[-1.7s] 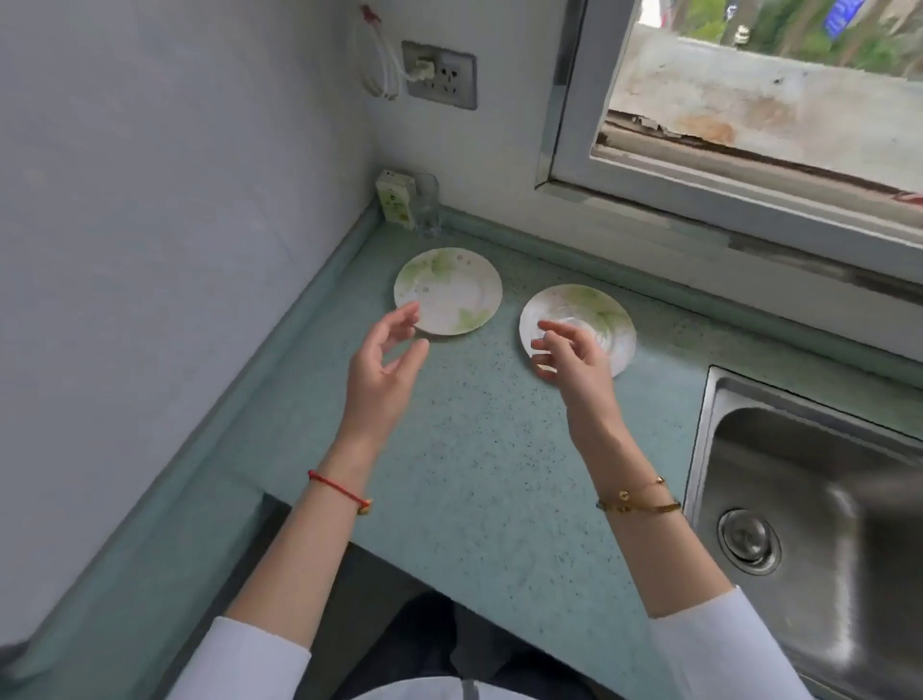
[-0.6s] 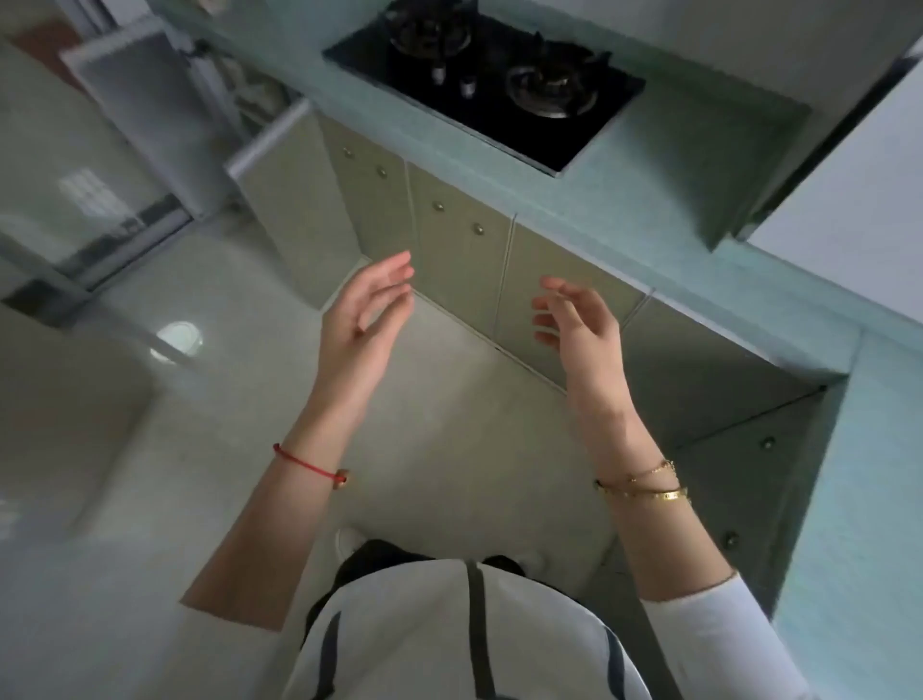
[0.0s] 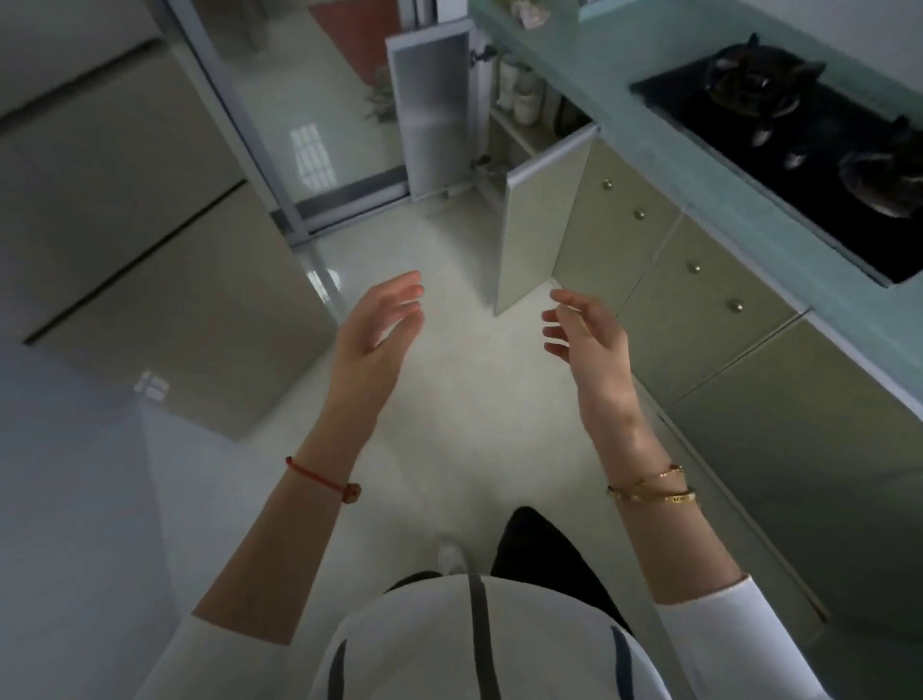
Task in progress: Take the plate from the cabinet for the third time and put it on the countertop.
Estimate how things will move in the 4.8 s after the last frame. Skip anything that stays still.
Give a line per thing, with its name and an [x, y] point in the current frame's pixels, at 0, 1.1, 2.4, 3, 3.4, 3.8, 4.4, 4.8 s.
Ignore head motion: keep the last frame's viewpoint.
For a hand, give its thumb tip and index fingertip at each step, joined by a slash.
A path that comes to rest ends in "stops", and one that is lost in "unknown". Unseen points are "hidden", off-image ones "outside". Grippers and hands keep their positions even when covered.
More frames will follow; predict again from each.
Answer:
white plate with green floral pattern: hidden [545, 205] [545, 205] [541, 205] [547, 219] [546, 219] [528, 207] [506, 177]
left hand: [420, 316]/[419, 282] [355, 24]/[356, 3] [493, 77]/[501, 73] [525, 194]/[530, 191] [534, 206]/[536, 205] [529, 204]/[531, 208] [509, 193]/[514, 193] [485, 162]/[495, 158]
right hand: [564, 312]/[551, 296] [432, 38]/[432, 32] [524, 110]/[526, 112] [546, 218]/[545, 220] [556, 230]/[562, 233] [555, 232]/[561, 234] [537, 221]/[544, 219] [517, 191]/[526, 187]

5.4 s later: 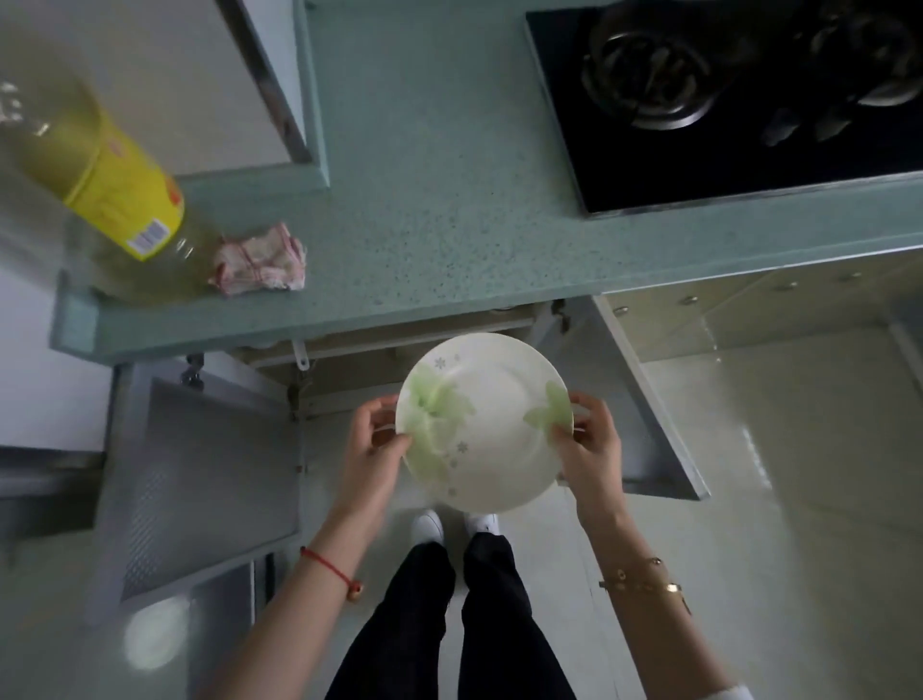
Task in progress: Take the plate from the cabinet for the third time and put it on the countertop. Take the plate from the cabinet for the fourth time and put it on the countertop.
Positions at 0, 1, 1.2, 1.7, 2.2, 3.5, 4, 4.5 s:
white plate with green floral pattern: [485, 421] outside outside outside outside outside outside outside
left hand: [407, 438]/[399, 402] outside outside outside outside outside outside outside
right hand: [553, 433]/[557, 401] outside outside outside outside outside outside outside

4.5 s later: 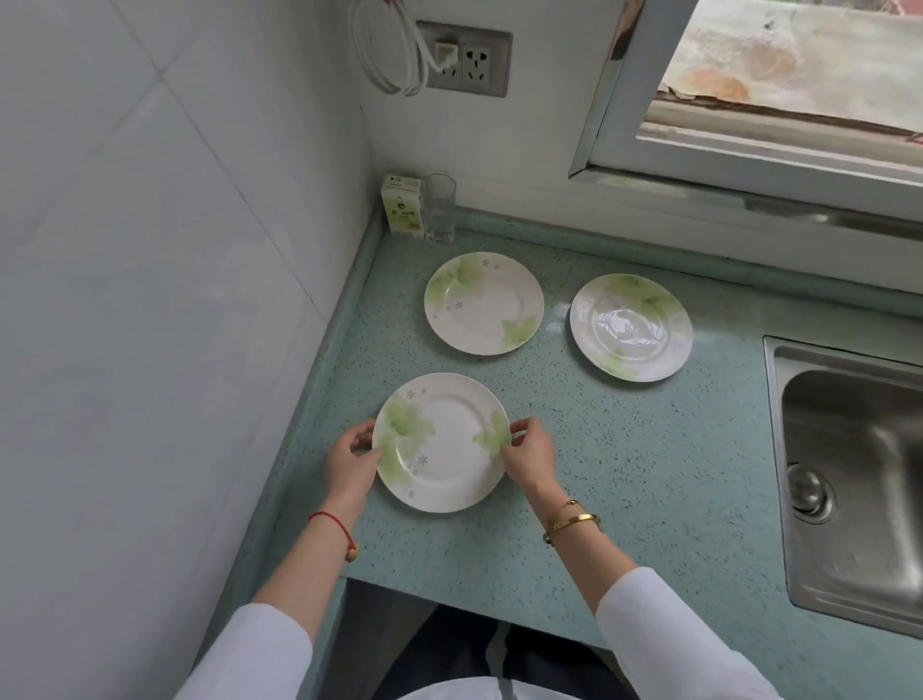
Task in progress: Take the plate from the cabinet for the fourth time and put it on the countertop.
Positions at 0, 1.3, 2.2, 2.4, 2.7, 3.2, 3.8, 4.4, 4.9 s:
left hand: [382, 455]/[378, 426] outside unknown
right hand: [508, 449]/[511, 432] outside unknown

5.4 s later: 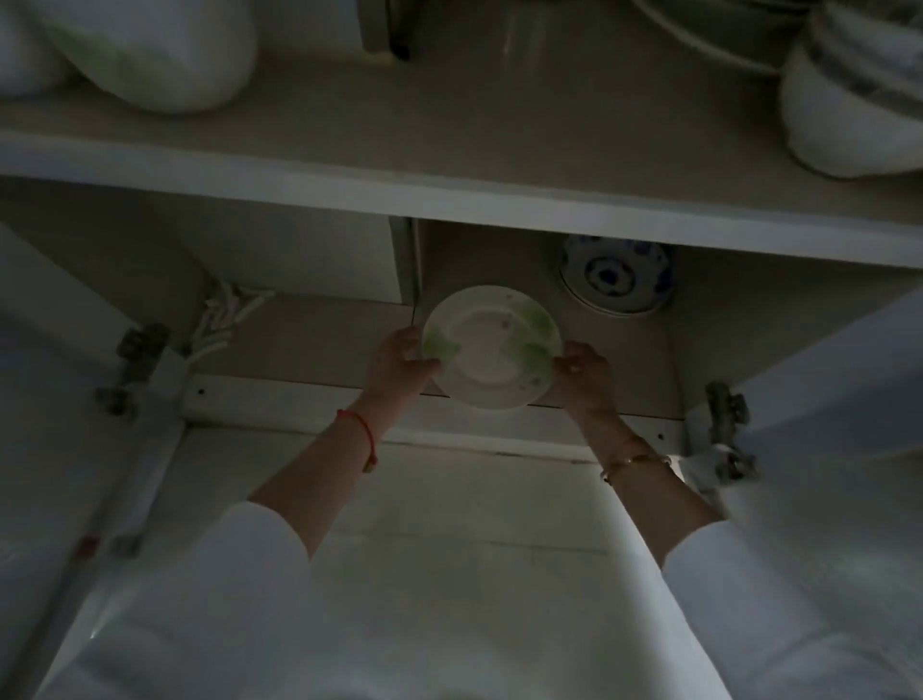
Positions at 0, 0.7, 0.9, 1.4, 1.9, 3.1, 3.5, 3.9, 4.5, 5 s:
white plate with green floral pattern: [492, 346] [487, 364] [483, 389] [670, 519] hidden hidden hidden hidden hidden hidden
left hand: [446, 364]/[439, 342] [418, 377]/[430, 347] [410, 410]/[413, 365] [278, 600]/[324, 346] unknown
right hand: [559, 363]/[551, 370] [549, 372]/[554, 364] [547, 400]/[562, 385] outside unknown

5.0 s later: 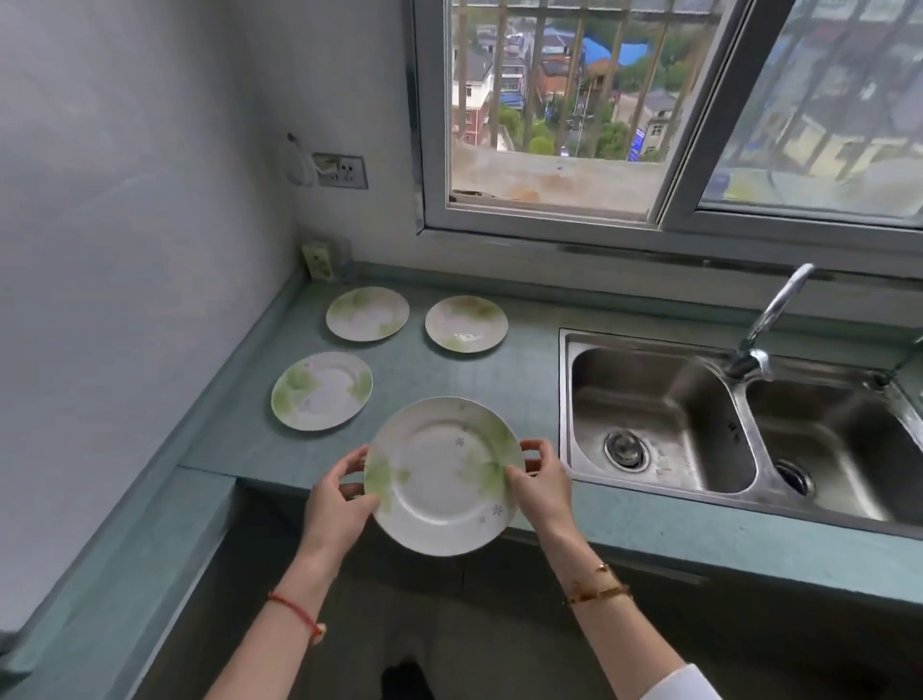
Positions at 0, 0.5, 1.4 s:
white plate with green floral pattern: [444, 476] [422, 405] [435, 415]
left hand: [381, 502]/[370, 450] [380, 410]/[371, 383] [392, 424]/[396, 395]
right hand: [504, 464]/[513, 447] [465, 395]/[480, 393] [477, 419]/[486, 407]

